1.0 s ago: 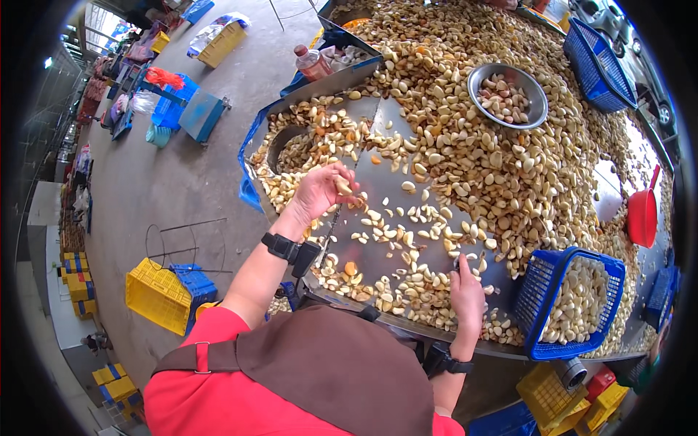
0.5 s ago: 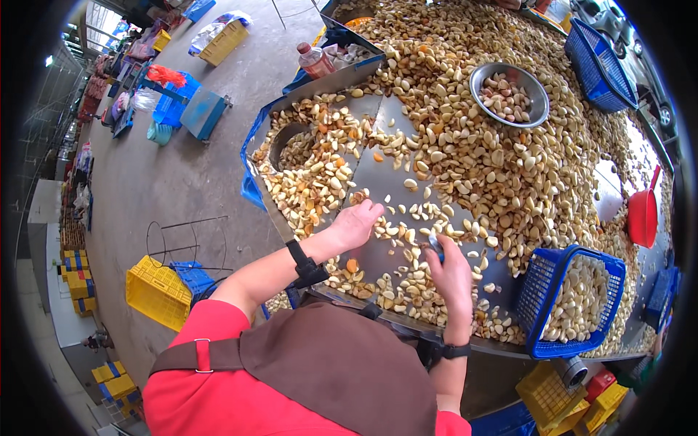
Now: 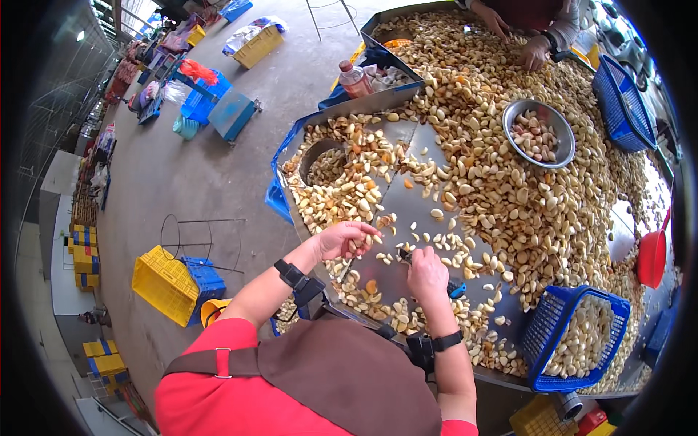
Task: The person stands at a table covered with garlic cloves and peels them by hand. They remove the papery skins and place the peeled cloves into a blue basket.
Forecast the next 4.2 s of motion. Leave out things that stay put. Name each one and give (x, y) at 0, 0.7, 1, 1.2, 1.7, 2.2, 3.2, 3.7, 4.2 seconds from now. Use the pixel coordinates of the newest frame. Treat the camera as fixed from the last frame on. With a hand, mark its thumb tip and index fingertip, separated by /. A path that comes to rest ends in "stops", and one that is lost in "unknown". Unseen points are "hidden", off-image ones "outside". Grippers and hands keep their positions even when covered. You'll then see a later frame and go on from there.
small blue-handled knife: (430, 271) (428, 330) (450, 304) (446, 306) (465, 296) (452, 282) (453, 288) (463, 273) (453, 276)
handful of garlic cloves: (354, 242) hidden hidden hidden (369, 211) (428, 260) (420, 281) (392, 236) hidden
left hand: (365, 236)/(379, 235) (361, 207)/(367, 200) (359, 204)/(362, 189) (360, 199)/(362, 189) (378, 203)/(384, 200) (430, 247)/(439, 248) (436, 267)/(436, 278) (410, 228)/(410, 224) (423, 241)/(426, 230)
right hand: (418, 264)/(419, 261) (416, 320)/(421, 313) (439, 295)/(441, 293) (437, 297)/(438, 296) (464, 296)/(470, 294) (445, 277)/(454, 268) (444, 285)/(450, 280) (454, 262)/(457, 259) (448, 284)/(459, 277)

